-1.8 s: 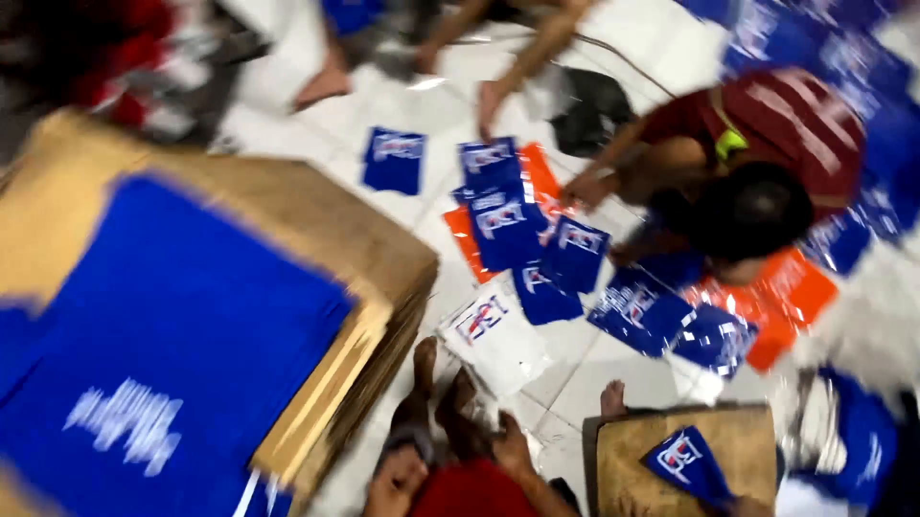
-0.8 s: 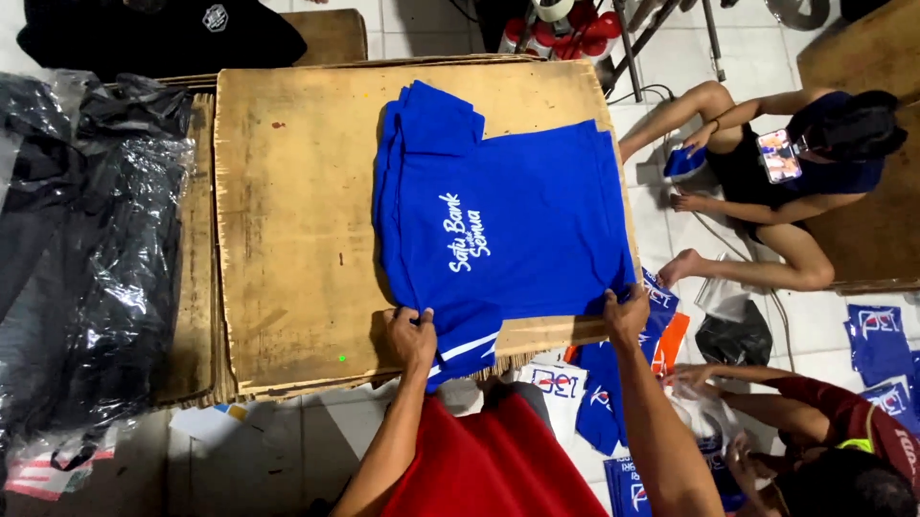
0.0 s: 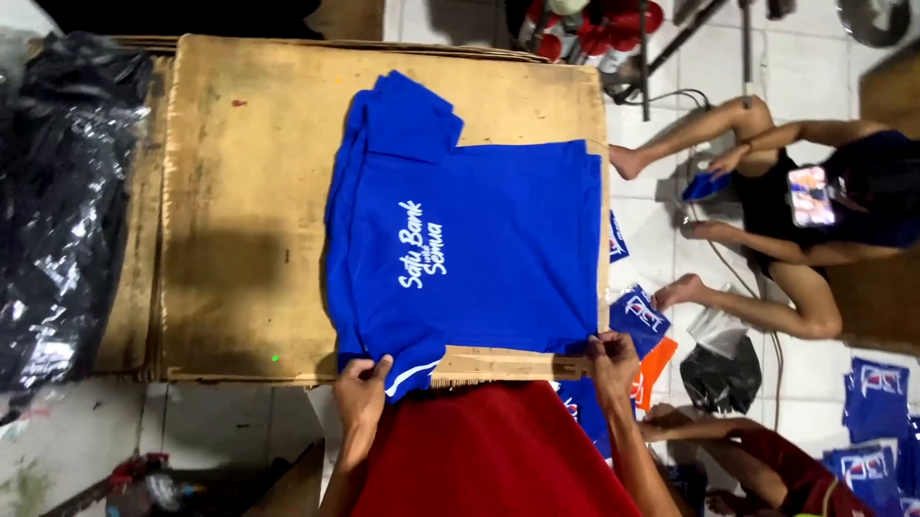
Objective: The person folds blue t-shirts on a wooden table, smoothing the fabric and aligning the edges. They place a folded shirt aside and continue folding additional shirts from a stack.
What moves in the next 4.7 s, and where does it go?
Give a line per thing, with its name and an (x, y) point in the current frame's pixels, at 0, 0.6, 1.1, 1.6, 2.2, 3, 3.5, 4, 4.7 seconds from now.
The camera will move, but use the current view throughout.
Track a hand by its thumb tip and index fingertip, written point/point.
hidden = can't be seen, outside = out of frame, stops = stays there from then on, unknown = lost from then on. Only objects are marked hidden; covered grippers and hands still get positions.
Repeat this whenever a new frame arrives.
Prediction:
blue printed t-shirt: (467, 247) (471, 243) (467, 241) (470, 229) (469, 232) (469, 239) (476, 234) (476, 230) (474, 225)
left hand: (385, 356)/(378, 366) (378, 280)/(366, 267) (375, 308)/(370, 302) (376, 276)/(364, 268) (360, 291)/(352, 281) (362, 290)/(353, 283) (385, 155)/(362, 142) (388, 111)/(382, 103) (386, 158)/(388, 145)
right hand: (593, 337)/(597, 337) (579, 317)/(584, 307) (593, 315)/(587, 307) (584, 290)/(595, 278) (582, 293)/(583, 282) (441, 228)/(448, 215) (571, 177)/(574, 161) (574, 174)/(576, 163) (590, 186)/(588, 183)

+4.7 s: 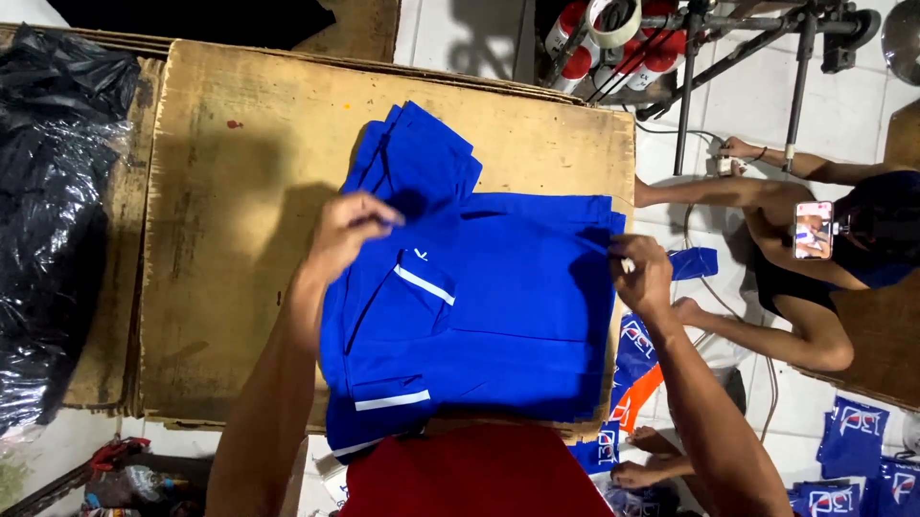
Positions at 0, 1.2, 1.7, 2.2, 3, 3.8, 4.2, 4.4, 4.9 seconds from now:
blue printed t-shirt: (482, 280) (475, 286) (470, 308) (471, 311) (483, 295) (483, 301) (480, 307) (460, 311) (432, 306)
left hand: (394, 230)/(397, 215) (375, 229)/(368, 213) (362, 337)/(352, 320) (350, 342)/(341, 325) (436, 260)/(397, 224) (597, 368)/(590, 352) (563, 370)/(563, 360) (512, 369)/(513, 359) (441, 348)/(427, 340)
right hand: (610, 255)/(608, 253) (557, 297)/(571, 263) (548, 345)/(571, 311) (571, 346)/(596, 316) (561, 290)/(578, 254) (593, 265)/(600, 253) (571, 254)/(566, 245) (520, 252)/(517, 243) (438, 259)/(441, 228)

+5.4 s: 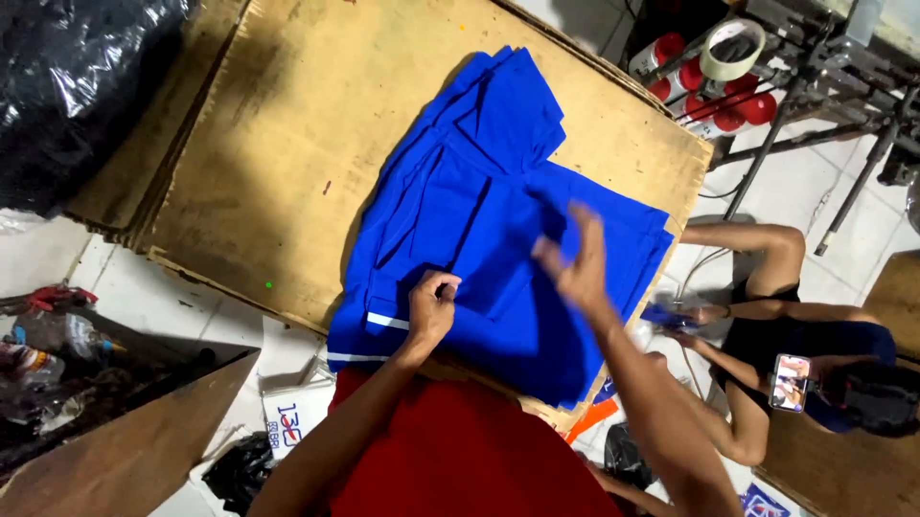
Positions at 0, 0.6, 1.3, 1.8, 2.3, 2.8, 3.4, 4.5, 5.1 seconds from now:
blue printed t-shirt: (477, 241) (478, 256) (479, 245) (477, 247) (473, 244) (452, 238) (444, 232) (503, 255) (521, 258)
left hand: (452, 287)/(458, 283) (451, 286)/(459, 281) (449, 286)/(456, 278) (469, 293)/(443, 296) (455, 286)/(453, 296) (428, 289)/(425, 291) (427, 284)/(419, 290) (436, 277)/(442, 260) (462, 267)/(454, 256)
right hand: (530, 251)/(557, 213) (509, 327)/(500, 296) (537, 231)/(540, 217) (533, 214)/(533, 199) (530, 213)/(536, 205) (500, 192)/(500, 184) (487, 195)/(487, 182) (566, 272)/(568, 260) (583, 280)/(592, 272)

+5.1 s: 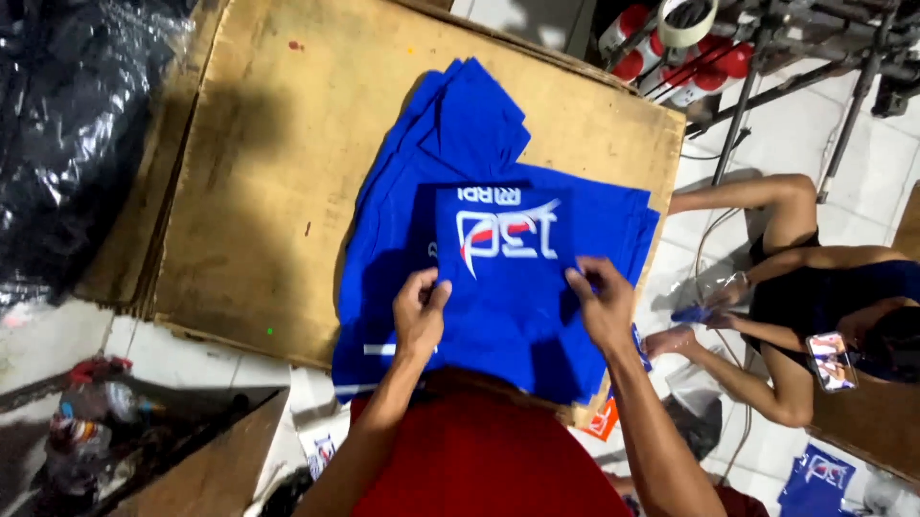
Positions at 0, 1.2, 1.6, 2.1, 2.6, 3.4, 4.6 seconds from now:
blue printed t-shirt: (503, 261) (516, 270) (517, 270) (517, 272) (520, 265) (529, 285) (531, 271)
left hand: (446, 281)/(438, 271) (461, 208)/(467, 196) (465, 217)/(461, 189) (463, 219)/(461, 192) (467, 203)/(467, 186) (524, 260)/(513, 231) (525, 233)/(506, 196)
right hand: (568, 272)/(575, 262) (585, 220)/(588, 217) (578, 206)/(581, 202) (581, 211)/(591, 212) (591, 210)/(594, 207) (537, 266)/(557, 239) (573, 220)/(583, 222)

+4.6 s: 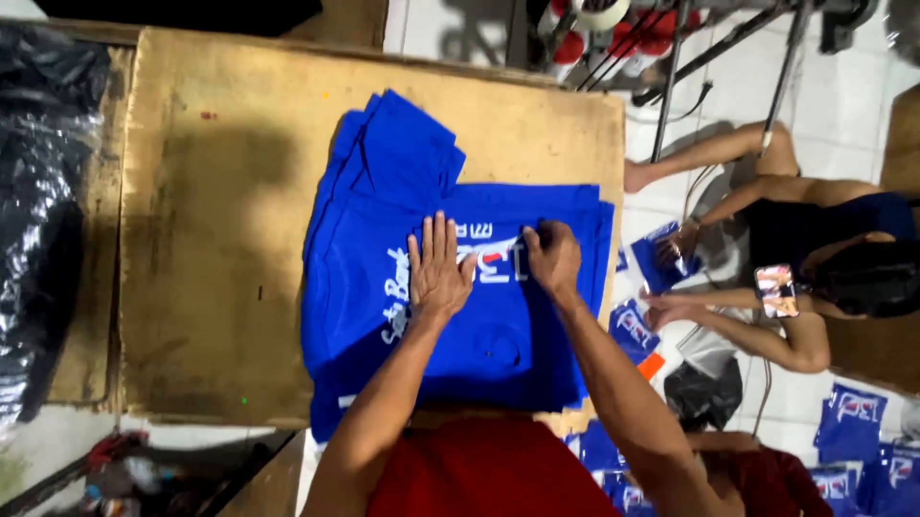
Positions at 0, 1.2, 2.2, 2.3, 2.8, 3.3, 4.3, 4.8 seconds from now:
blue printed t-shirt: (492, 290) (481, 294) (482, 294) (469, 304) (214, 269) (191, 277) stops
blue printed t-shirt: (395, 287) (395, 287) (395, 287) (395, 287) (395, 287) (395, 287) (453, 308) (455, 307)
left hand: (477, 254)/(451, 220) (459, 251)/(428, 218) (432, 293)/(424, 286) (416, 299)/(406, 290) (159, 274)/(151, 265) (170, 316)/(140, 297) (343, 366)/(337, 368) (347, 378)/(324, 410)
right hand: (528, 227)/(540, 226) (498, 257)/(522, 219) (514, 305)/(526, 273) (496, 321)/(508, 280) (262, 287)/(278, 251) (275, 306)/(292, 272) (555, 391)/(566, 388) (558, 235)/(558, 220)

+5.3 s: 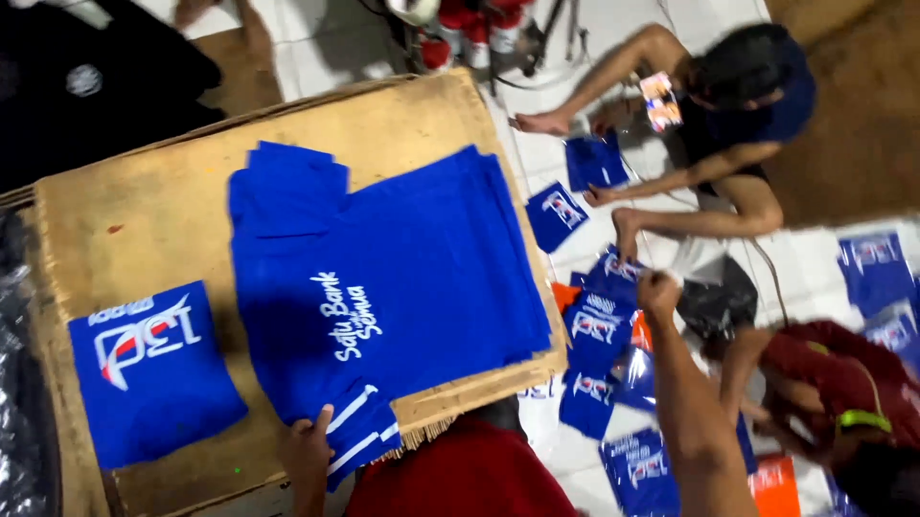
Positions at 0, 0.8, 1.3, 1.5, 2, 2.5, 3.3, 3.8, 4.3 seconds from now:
blue printed t-shirt: (388, 287) (392, 277) (375, 297) (369, 298) (372, 296) (349, 297) (357, 301) (363, 297) (349, 311)
left hand: (328, 405)/(327, 431) (322, 408)/(312, 414) (321, 418)/(322, 429) (335, 429)/(333, 432) (323, 403)/(314, 409) (313, 391)/(310, 392) (319, 329)/(279, 309) (370, 447)/(356, 439) (330, 459)/(338, 457)
right hand: (640, 274)/(643, 282) (625, 335)/(624, 328) (535, 337)/(548, 337) (545, 336)/(552, 328) (541, 312)/(538, 300) (295, 247)/(264, 239) (452, 221)/(454, 186) (525, 359)/(512, 345) (517, 353)/(515, 351)

